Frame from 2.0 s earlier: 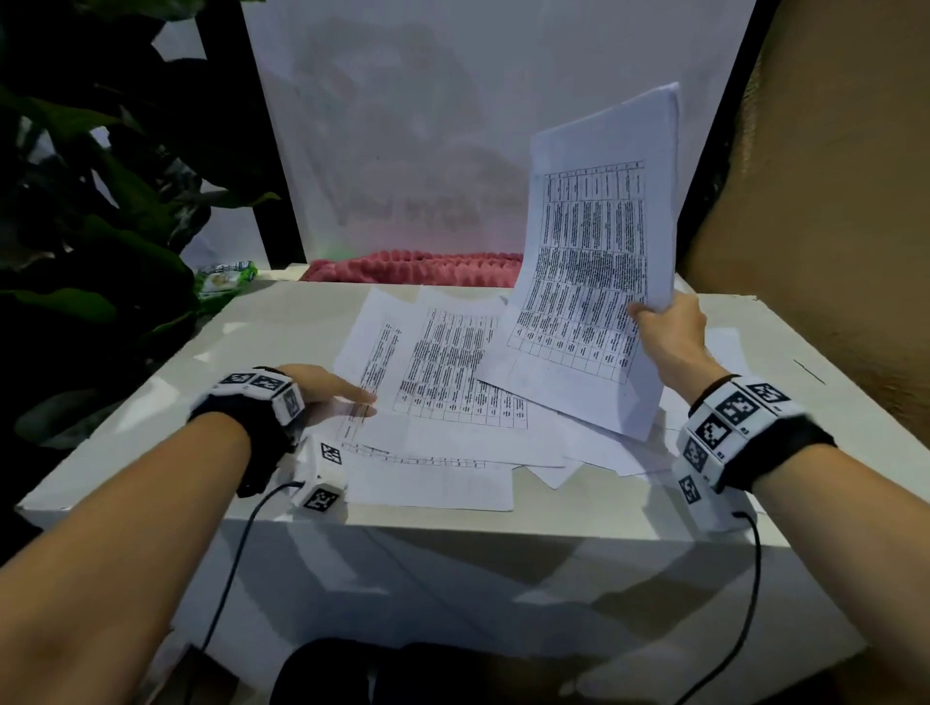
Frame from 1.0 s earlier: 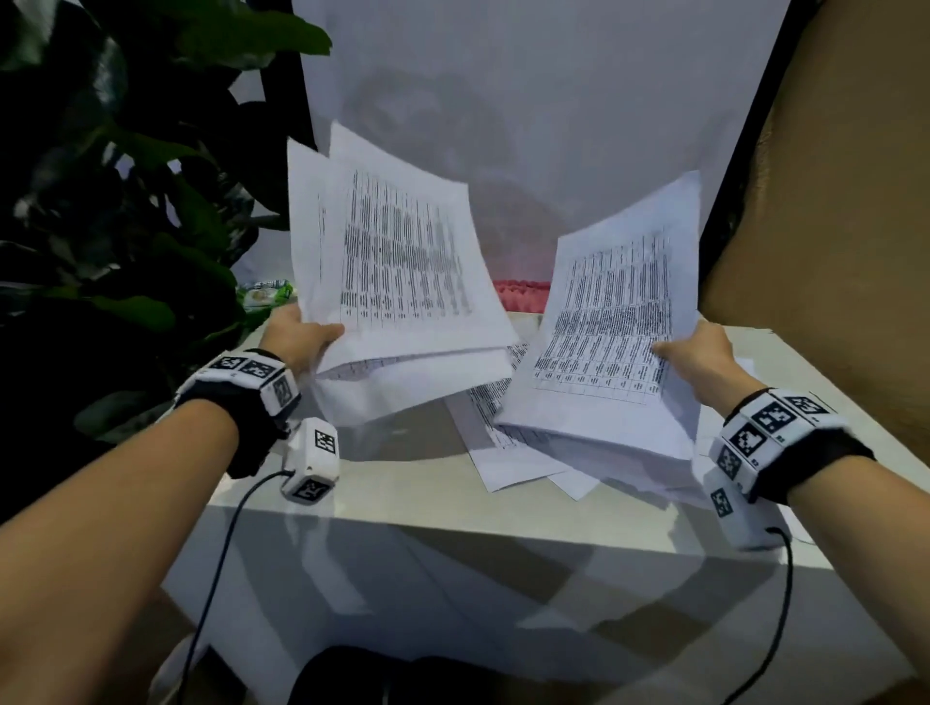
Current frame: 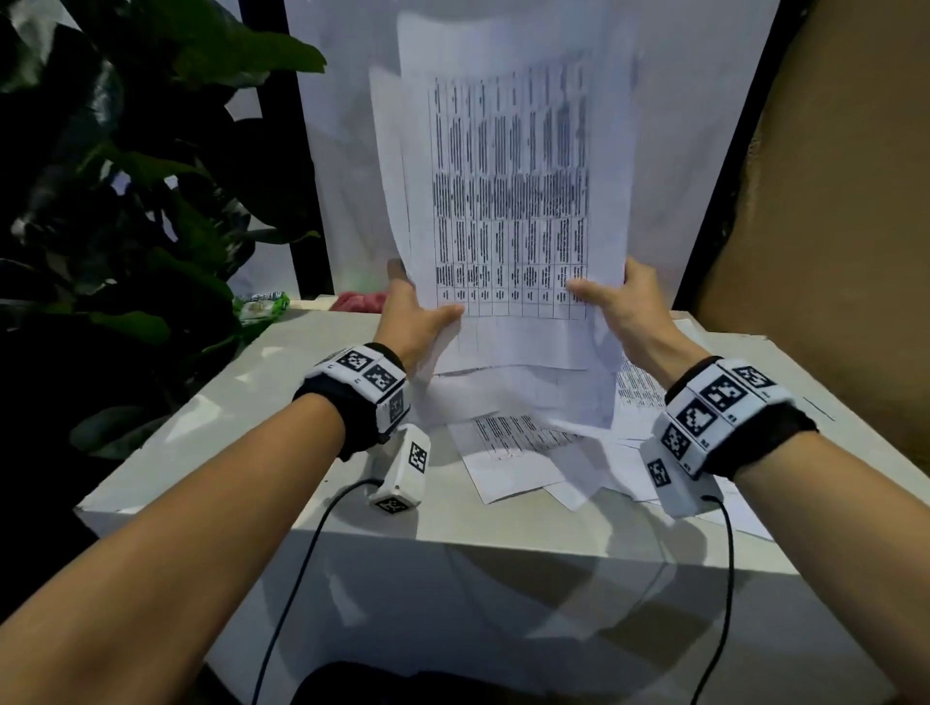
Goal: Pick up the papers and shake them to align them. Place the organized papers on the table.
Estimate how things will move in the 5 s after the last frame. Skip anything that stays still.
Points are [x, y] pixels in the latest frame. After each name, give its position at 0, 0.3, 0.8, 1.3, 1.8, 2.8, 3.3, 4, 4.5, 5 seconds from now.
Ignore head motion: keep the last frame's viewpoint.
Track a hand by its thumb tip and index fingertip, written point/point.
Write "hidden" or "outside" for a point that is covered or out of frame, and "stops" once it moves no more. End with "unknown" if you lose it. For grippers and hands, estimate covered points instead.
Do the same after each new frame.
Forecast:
stack of printed papers: [510, 218] [507, 223] [505, 301] [497, 301] [493, 297] [467, 296] [459, 292] [446, 297] [444, 305] [442, 313]
bunch of loose printed sheets: [639, 400] [639, 400] [639, 400] [639, 400] [639, 400] [639, 400] [651, 401] [658, 365] [744, 286] [785, 183]
left hand: [462, 302]/[420, 269] [454, 276]/[395, 261] [454, 260]/[415, 280] [444, 247]/[421, 247] [454, 250]/[406, 250] [426, 342]/[428, 338] [421, 342]/[424, 331] [413, 345]/[397, 339] stops
right hand: [565, 283]/[574, 268] [554, 291]/[573, 301] [536, 297]/[548, 285] [541, 270]/[572, 291] [524, 287]/[541, 314] [698, 419]/[720, 414] [712, 430]/[740, 429] [724, 369]/[724, 372] [823, 289]/[820, 288] [833, 218]/[833, 213]

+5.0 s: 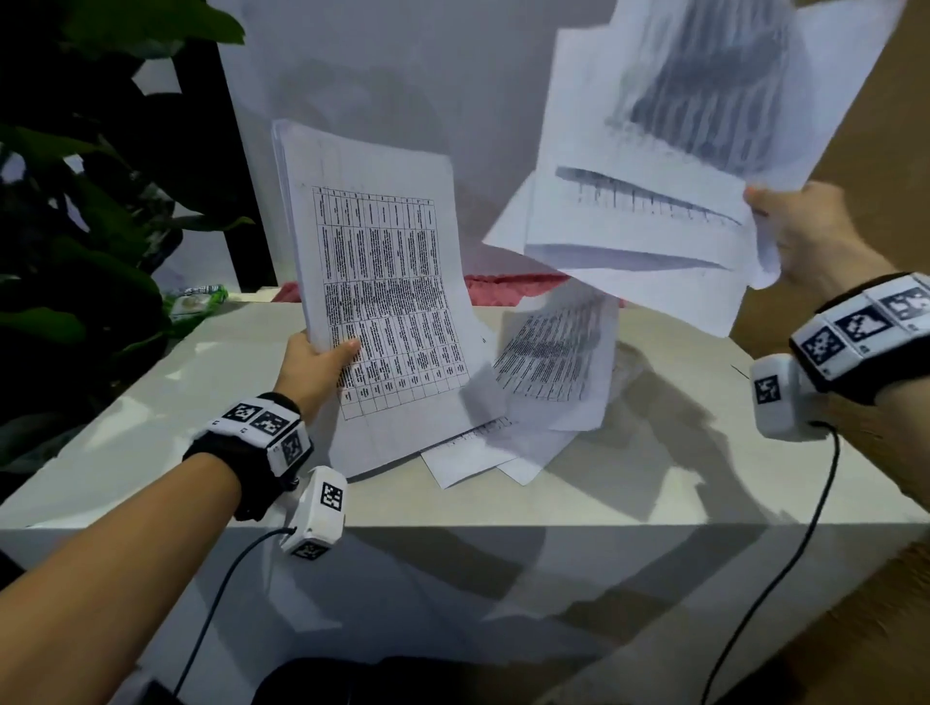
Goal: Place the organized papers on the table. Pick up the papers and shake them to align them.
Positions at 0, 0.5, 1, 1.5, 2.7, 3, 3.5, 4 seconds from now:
stack of printed papers: [382, 298] [434, 287] [430, 212] [433, 268] [417, 277] [416, 280] [421, 280] [355, 292]
bunch of loose printed sheets: [683, 153] [444, 231] hidden hidden hidden hidden hidden hidden
bunch of loose printed sheets: [530, 400] [530, 400] [530, 400] [530, 400] [530, 400] [530, 400] [530, 400] [518, 385]
left hand: [356, 335]/[339, 328] [372, 346]/[370, 330] [368, 271]/[345, 271] [381, 279]/[373, 267] [326, 81]/[335, 158] [296, 79]/[303, 140] [374, 274]/[358, 259] [316, 339]/[314, 338]
right hand: [742, 194]/[744, 190] [523, 312]/[521, 307] [494, 272]/[499, 263] [475, 267]/[496, 281] [521, 69]/[503, 134] [512, 95]/[502, 137] [472, 316]/[517, 323] [559, 369]/[580, 366]

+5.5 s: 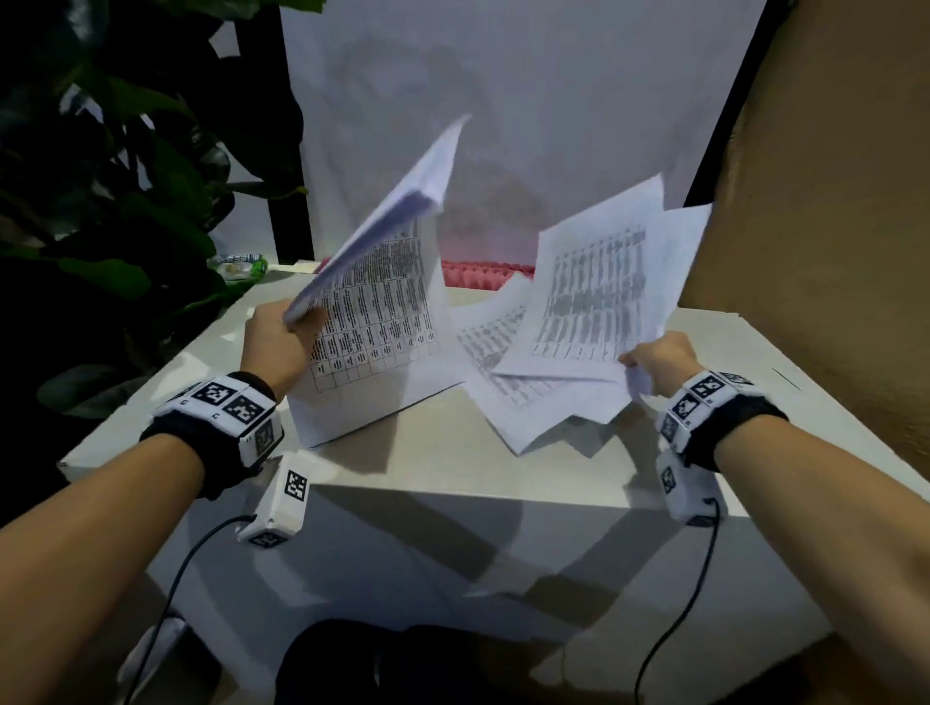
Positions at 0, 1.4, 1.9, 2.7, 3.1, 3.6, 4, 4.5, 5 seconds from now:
stack of printed papers: [378, 298] [471, 297] [485, 267] [507, 229] [511, 198] [507, 212] [508, 213] [518, 216] [510, 234]
bunch of loose printed sheets: [581, 313] [538, 259] [550, 214] hidden hidden hidden hidden hidden hidden
left hand: [321, 311]/[321, 321] [399, 342]/[411, 349] [402, 303]/[398, 296] [437, 254]/[419, 269] [466, 242]/[426, 244] [440, 250]/[405, 263] [452, 248]/[413, 249] [469, 250]/[456, 242] [472, 235]/[420, 231]
right hand: [622, 366]/[640, 364] [544, 329]/[552, 327] [537, 327]/[537, 302] [543, 297]/[559, 294] [551, 271]/[555, 279] [619, 199]/[601, 227] [574, 254]/[570, 254] [567, 251]/[571, 246] [620, 190]/[619, 199]

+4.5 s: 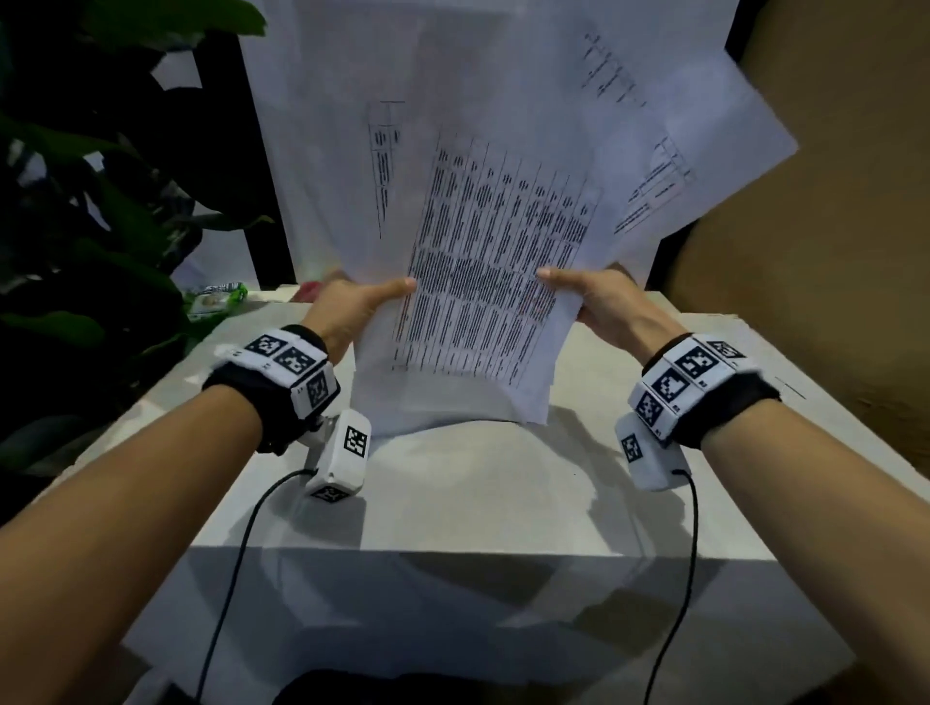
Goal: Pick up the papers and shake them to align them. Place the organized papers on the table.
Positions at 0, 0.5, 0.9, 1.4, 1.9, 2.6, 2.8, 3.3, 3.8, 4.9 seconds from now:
stack of printed papers: [472, 240] [466, 260] [459, 261] [456, 271] [447, 275] [447, 269] [450, 263] [451, 272] [450, 276] [447, 287]
left hand: [420, 280]/[407, 272] [422, 265]/[373, 261] [422, 273]/[398, 257] [416, 264]/[402, 252] [399, 262]/[377, 279] [400, 237]/[382, 228] [396, 229]/[390, 225] [403, 179]/[383, 188] [325, 14]/[347, 134] [398, 247]/[373, 219]
right hand: [530, 273]/[535, 267] [580, 204]/[582, 214] [573, 190]/[578, 201] [596, 184]/[612, 192] [525, 224]/[527, 247] [481, 238]/[494, 237] [491, 227]/[501, 216] [497, 129]/[523, 177] [556, 62]/[538, 126] [492, 248]/[498, 250]

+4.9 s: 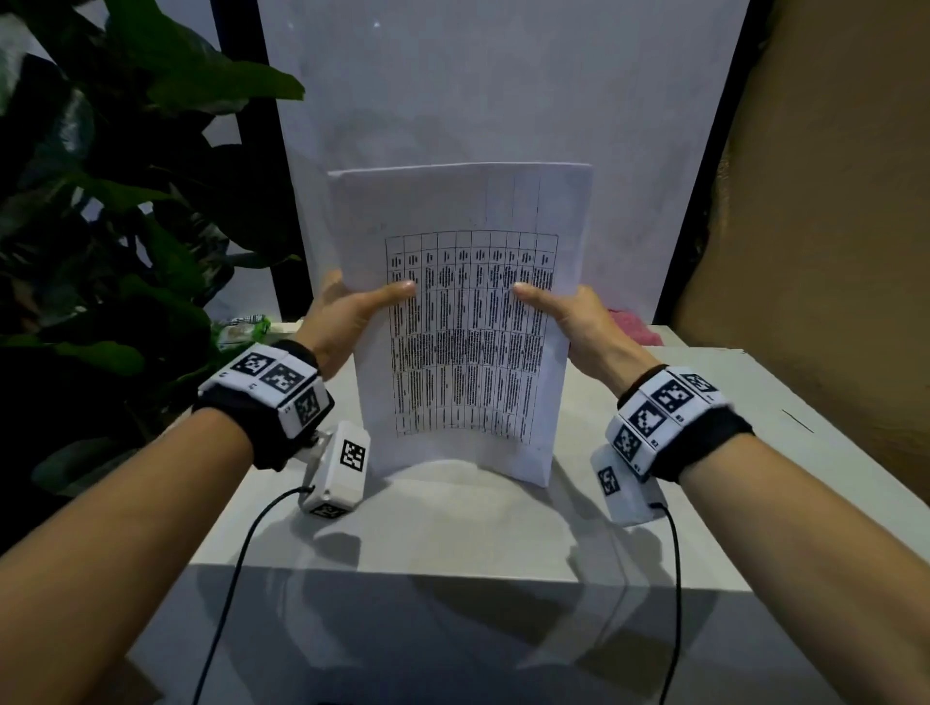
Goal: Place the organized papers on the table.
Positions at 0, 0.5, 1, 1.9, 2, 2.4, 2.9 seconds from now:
stack of printed papers: [464, 323] [453, 325] [455, 325] [369, 404] [368, 423] [361, 423] [357, 421]
left hand: [420, 287]/[397, 261] [402, 270]/[396, 246] [413, 322]/[396, 291] [320, 444]/[290, 457] [314, 446]/[286, 446] [283, 444]/[282, 424] [283, 444]/[266, 438]
right hand: [505, 287]/[510, 289] [505, 262]/[512, 274] [491, 340]/[507, 344] [411, 446]/[421, 447] [410, 445]/[431, 437] [426, 458]/[424, 451] [423, 453]/[418, 451]

